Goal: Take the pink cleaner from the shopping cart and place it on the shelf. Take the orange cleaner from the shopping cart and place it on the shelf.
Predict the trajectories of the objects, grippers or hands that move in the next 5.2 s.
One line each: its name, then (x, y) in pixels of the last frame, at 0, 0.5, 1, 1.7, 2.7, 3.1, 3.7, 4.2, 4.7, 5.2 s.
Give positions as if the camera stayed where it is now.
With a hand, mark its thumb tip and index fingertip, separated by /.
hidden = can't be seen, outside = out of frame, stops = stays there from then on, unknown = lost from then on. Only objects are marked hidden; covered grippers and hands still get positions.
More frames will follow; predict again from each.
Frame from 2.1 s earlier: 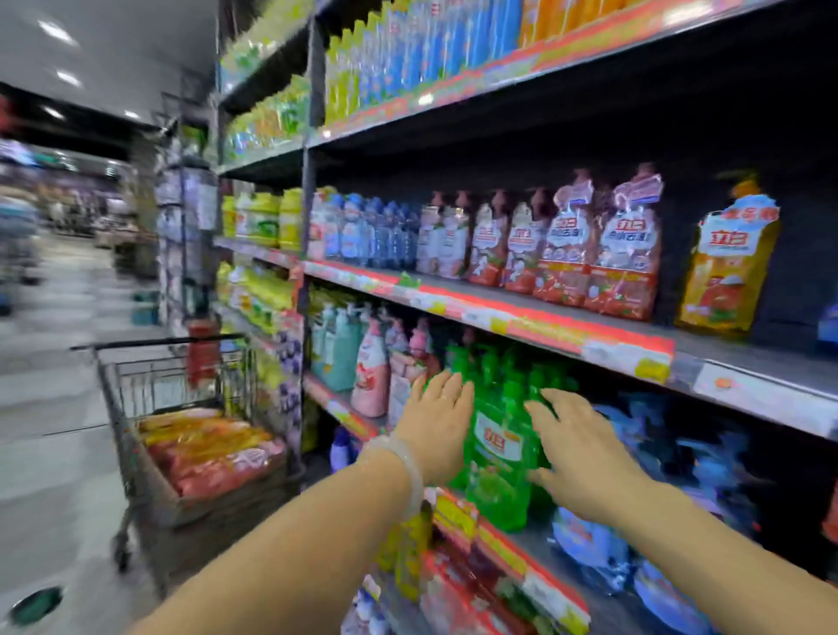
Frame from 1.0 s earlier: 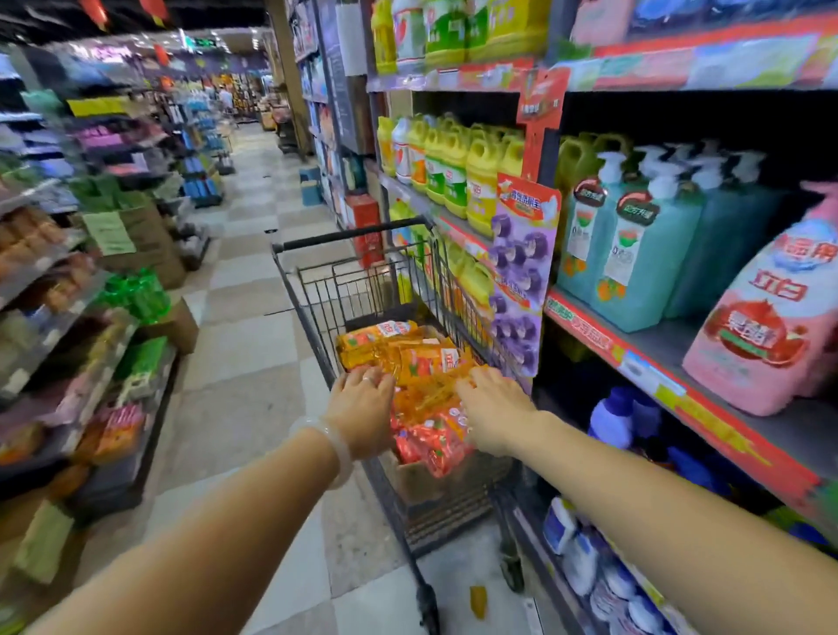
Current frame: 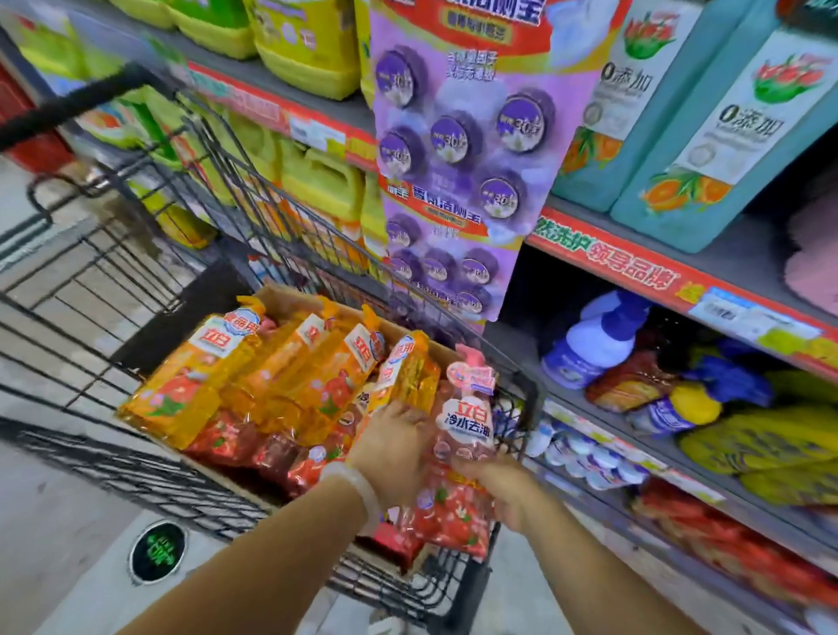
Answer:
pink pump bottle of dish cleaner: (458, 452) (476, 456) (630, 412) hidden hidden hidden hidden hidden hidden hidden
left hand: (434, 458)/(433, 424) (416, 447)/(433, 429) (593, 489)/(623, 433) unknown
right hand: (446, 470)/(448, 462) (459, 475)/(484, 451) (594, 438)/(625, 401) unknown

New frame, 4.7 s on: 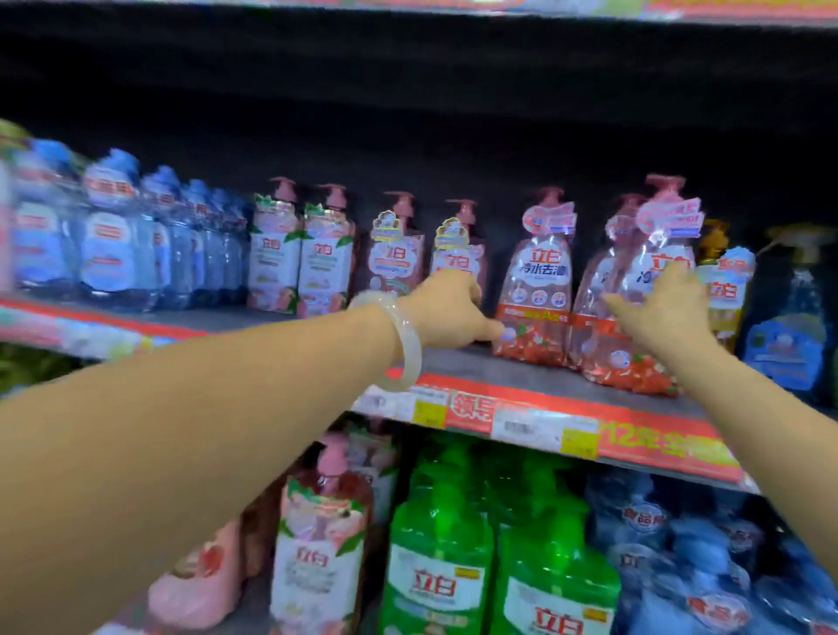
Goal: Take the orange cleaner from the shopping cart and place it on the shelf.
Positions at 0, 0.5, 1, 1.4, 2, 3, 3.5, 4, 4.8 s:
left hand: (501, 333)/(484, 325) outside outside outside outside outside outside outside outside
right hand: (588, 299)/(650, 289) outside outside outside outside outside outside outside outside

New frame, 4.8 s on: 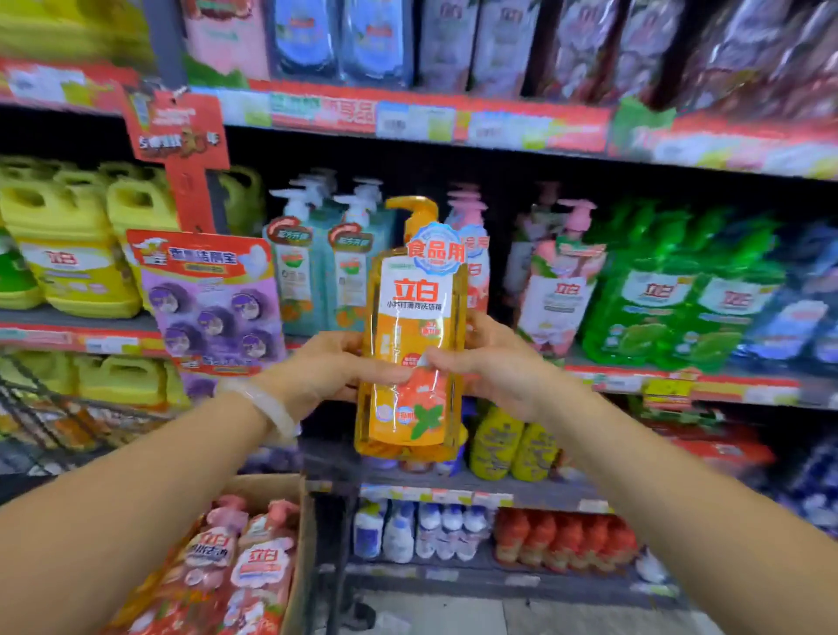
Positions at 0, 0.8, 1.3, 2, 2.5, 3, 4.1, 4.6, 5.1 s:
orange pump bottle of dish cleaner: (412, 343) outside outside outside outside outside hidden hidden hidden
left hand: (407, 379)/(412, 357) (834, 134)/(833, 121) outside outside outside outside (273, 487)/(209, 478) (106, 575)/(75, 572) (140, 520)/(121, 532)
right hand: (422, 361)/(428, 320) outside outside outside outside outside (330, 462)/(336, 443) (186, 539)/(191, 519) (156, 515)/(169, 532)

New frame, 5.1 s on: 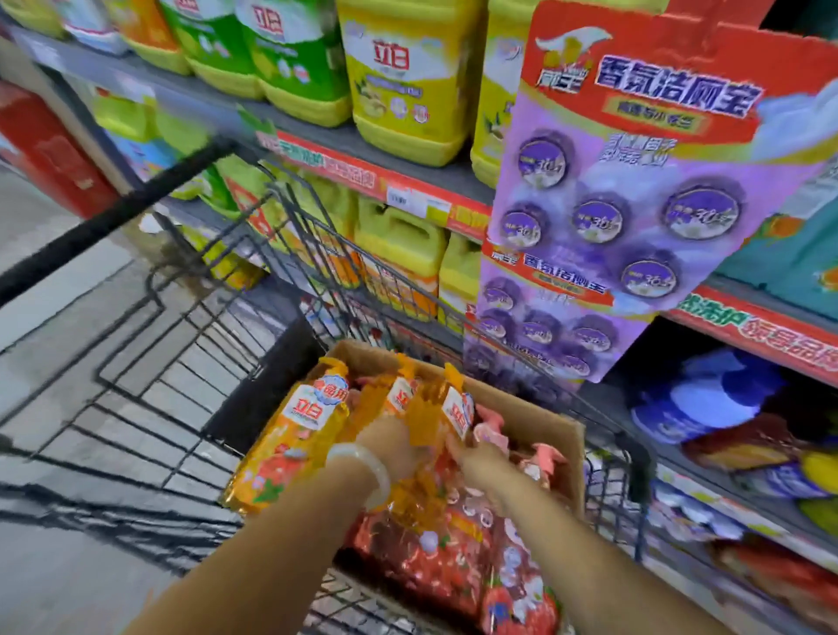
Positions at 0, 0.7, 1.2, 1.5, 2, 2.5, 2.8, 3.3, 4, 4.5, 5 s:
orange pump bottle of dish cleaner: (436, 443) (441, 448) (785, 623) hidden hidden hidden hidden hidden hidden hidden hidden
left hand: (431, 443)/(405, 436) (443, 486)/(430, 447) outside unknown
right hand: (436, 431)/(443, 449) (446, 456)/(460, 451) outside/(766, 571) unknown

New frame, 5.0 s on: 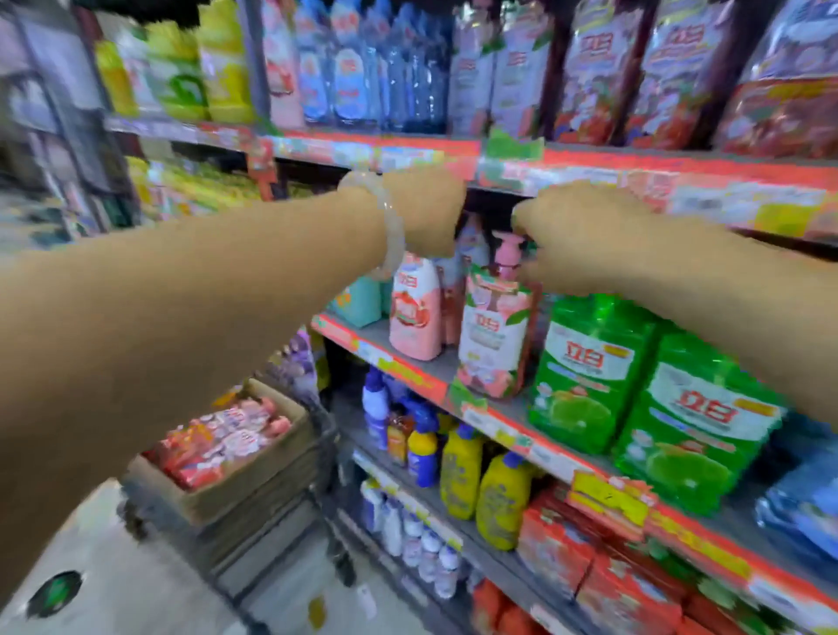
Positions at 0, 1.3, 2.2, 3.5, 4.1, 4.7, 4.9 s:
orange pump bottle of dish cleaner: (183, 377) (183, 377) (189, 382) (536, 306) outside outside outside
left hand: (453, 243)/(441, 225) (146, 393)/(147, 382) (174, 375)/(181, 392) (439, 399)/(507, 356) outside outside outside
right hand: (511, 261)/(524, 230) (189, 395)/(198, 390) (180, 384)/(196, 389) (456, 374)/(536, 310) outside outside outside

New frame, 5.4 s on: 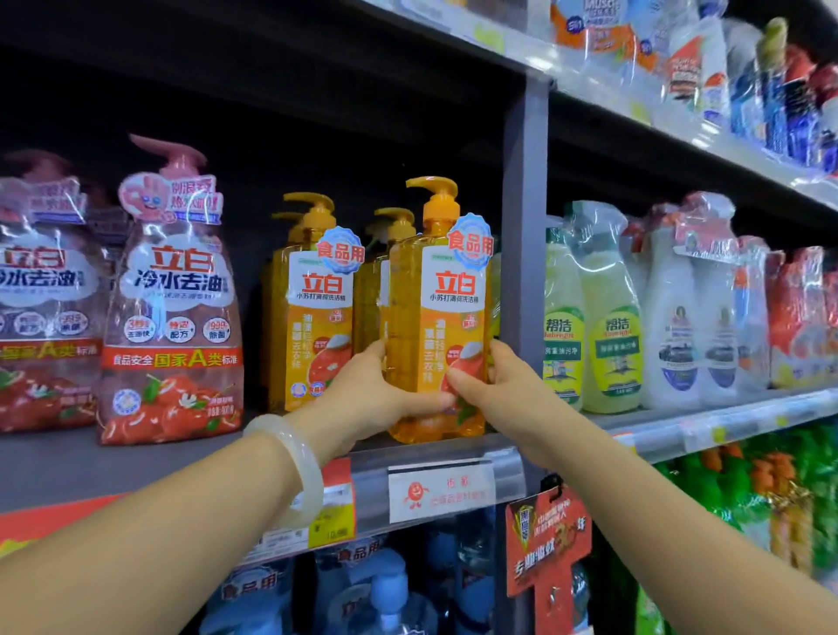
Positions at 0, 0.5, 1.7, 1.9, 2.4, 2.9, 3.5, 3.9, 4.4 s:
right hand: (443, 366)/(455, 343) (446, 367)/(460, 359) unknown

